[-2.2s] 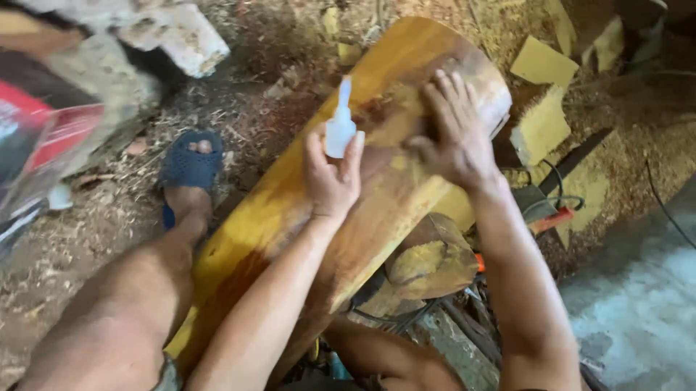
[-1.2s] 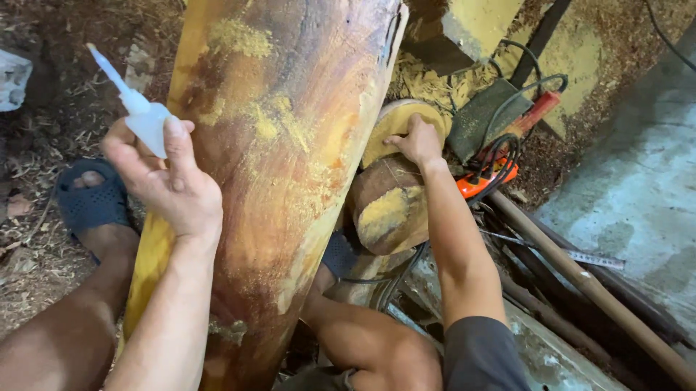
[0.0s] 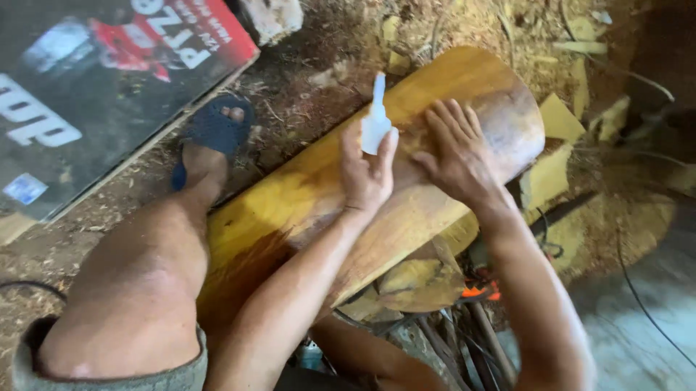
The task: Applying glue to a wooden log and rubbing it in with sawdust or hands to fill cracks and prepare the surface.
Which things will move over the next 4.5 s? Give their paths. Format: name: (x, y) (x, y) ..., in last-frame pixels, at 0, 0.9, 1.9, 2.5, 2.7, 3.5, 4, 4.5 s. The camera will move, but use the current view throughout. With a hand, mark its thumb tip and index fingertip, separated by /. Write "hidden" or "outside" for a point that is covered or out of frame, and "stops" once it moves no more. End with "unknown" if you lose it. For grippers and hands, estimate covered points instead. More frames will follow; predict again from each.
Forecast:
small translucent glue bottle with nozzle: (375, 127) (354, 128) (389, 123) (397, 118) (407, 121) (401, 127) (440, 92) (412, 80)
left hand: (392, 135)/(372, 121) (363, 133)/(352, 123) (400, 126)/(382, 119) (401, 127)/(389, 110) (414, 129)/(400, 112) (411, 135)/(395, 125) (444, 87)/(446, 83) (409, 71)/(425, 71)
right hand: (408, 150)/(415, 124) (394, 164)/(411, 117) (490, 215)/(500, 203) (483, 247)/(496, 241) (473, 230)/(493, 221) (464, 222)/(464, 223) (456, 136)/(450, 136) (409, 182)/(415, 123)

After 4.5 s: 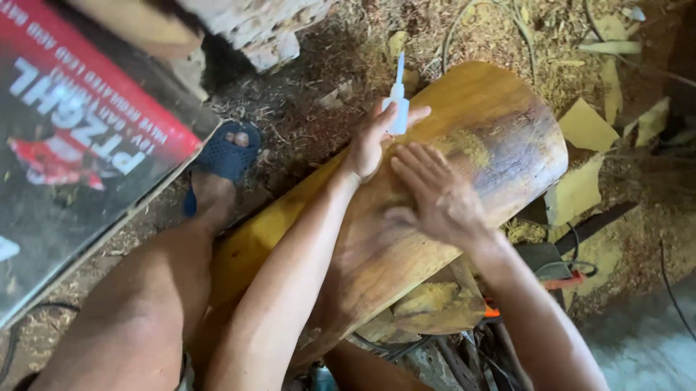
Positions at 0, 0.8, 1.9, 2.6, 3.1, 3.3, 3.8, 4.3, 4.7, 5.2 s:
small translucent glue bottle with nozzle: (396, 111) (486, 146) (476, 149) (497, 156) (499, 147) (488, 134) (443, 148) (442, 136) (467, 117) (422, 145)
left hand: (390, 102)/(411, 102) (486, 169)/(492, 148) (492, 153)/(475, 147) (510, 161)/(493, 153) (511, 161)/(506, 135) (501, 151)/(505, 117) (452, 155)/(436, 148) (450, 146)/(438, 134) (472, 130)/(466, 100) (433, 151)/(418, 146)
right hand: (385, 215)/(395, 154) (394, 219)/(396, 191) (554, 175)/(570, 163) (556, 171)/(571, 160) (555, 169)/(568, 158) (553, 168)/(566, 158) (553, 167)/(567, 156) (555, 169)/(569, 158) (557, 171)/(569, 159) (554, 170)/(565, 163)

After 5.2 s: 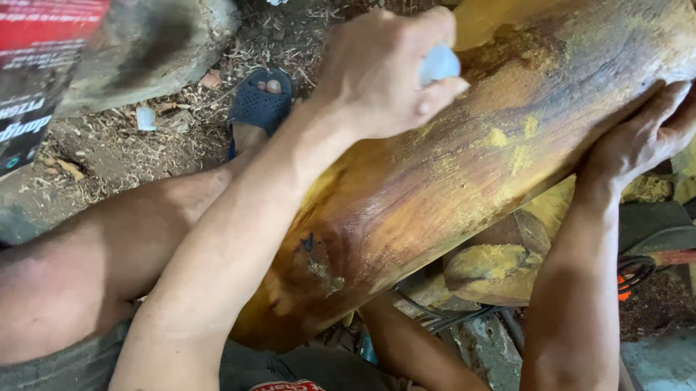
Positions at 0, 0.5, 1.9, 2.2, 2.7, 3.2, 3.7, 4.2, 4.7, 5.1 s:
small translucent glue bottle with nozzle: (438, 66) (420, 60) (441, 90) (526, 111) (494, 94) (427, 108) (433, 81) (449, 78) (453, 95) (523, 133)
left hand: (456, 74)/(432, 68) (439, 69)/(417, 54) (448, 96)/(446, 74) (547, 126)/(543, 100) (503, 107)/(497, 85) (433, 127)/(421, 83) (443, 91)/(424, 73) (461, 85)/(440, 65) (462, 116)/(443, 84) (519, 142)/(539, 102)
right hand: (679, 87)/outside (673, 96)/outside (559, 200)/(628, 164) (612, 188)/(641, 171) (585, 171)/(625, 156) (603, 141)/(660, 122) (584, 177)/(629, 171) (594, 222)/(633, 224) (584, 233)/(620, 230) (542, 238)/(534, 233)

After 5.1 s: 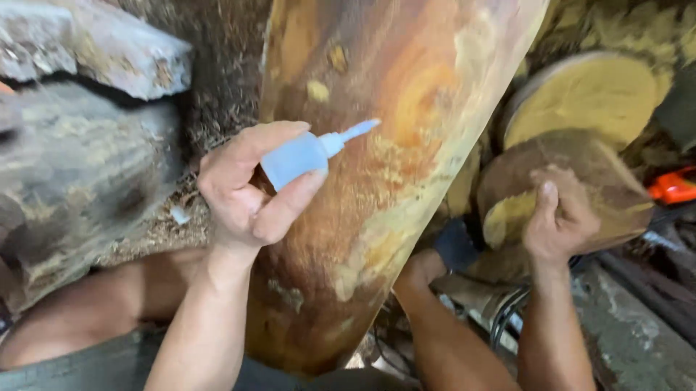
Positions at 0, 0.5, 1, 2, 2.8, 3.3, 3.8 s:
small translucent glue bottle with nozzle: (299, 157) (307, 165) (311, 179) (263, 199) (118, 282) outside outside
left hand: (308, 164)/(290, 123) (317, 175)/(311, 151) (321, 188)/(314, 157) (274, 210)/(251, 178) (148, 299)/(103, 272) outside outside/(41, 387)
right hand: (551, 180)/(540, 177) (564, 153)/(556, 149) (562, 147)/(554, 143) (418, 211)/(422, 204) (553, 135)/(554, 122) unknown

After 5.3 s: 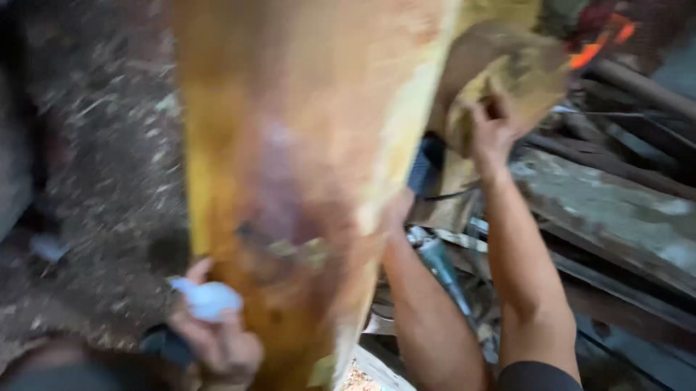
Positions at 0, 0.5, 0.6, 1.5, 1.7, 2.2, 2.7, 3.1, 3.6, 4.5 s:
small translucent glue bottle with nozzle: (210, 300) (253, 336) (255, 331) (223, 328) (226, 326) (230, 322) (224, 352) outside (267, 379) (259, 370)
left hand: (232, 307)/(203, 275) (263, 353)/(248, 305) (263, 349)/(248, 303) (231, 349)/(222, 310) (234, 345)/(225, 304) (236, 340)/(228, 301) (232, 367)/(214, 339) outside/(243, 373) (280, 380)/(270, 369) (271, 371)/(260, 357)
right hand: (472, 106)/(485, 100) (489, 117)/(486, 122) (476, 154)/(471, 160) (305, 372)/(333, 372) (322, 349)/(382, 353) (318, 334)/(402, 314) (317, 335)/(404, 305) (327, 308)/(396, 283) (328, 309)/(392, 278) (356, 338)/(391, 292)

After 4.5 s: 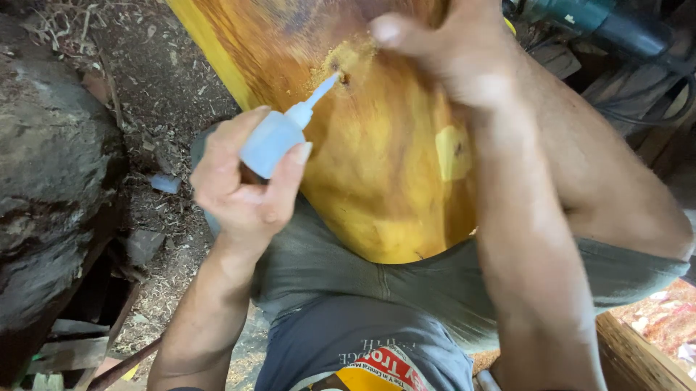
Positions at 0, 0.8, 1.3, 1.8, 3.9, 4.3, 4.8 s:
small translucent glue bottle with nozzle: (274, 141) (198, 158) (194, 157) (188, 159) (215, 147) (207, 103) (183, 46)
left hand: (298, 146)/(258, 116) (196, 166)/(192, 143) (193, 166)/(183, 136) (186, 169)/(186, 144) (232, 152)/(207, 130) (225, 105)/(187, 80) (206, 52)/(160, 33)
right hand: (377, 36)/outside (318, 168)/(334, 41) (327, 205)/(318, 106) (327, 188)/(340, 97) unknown

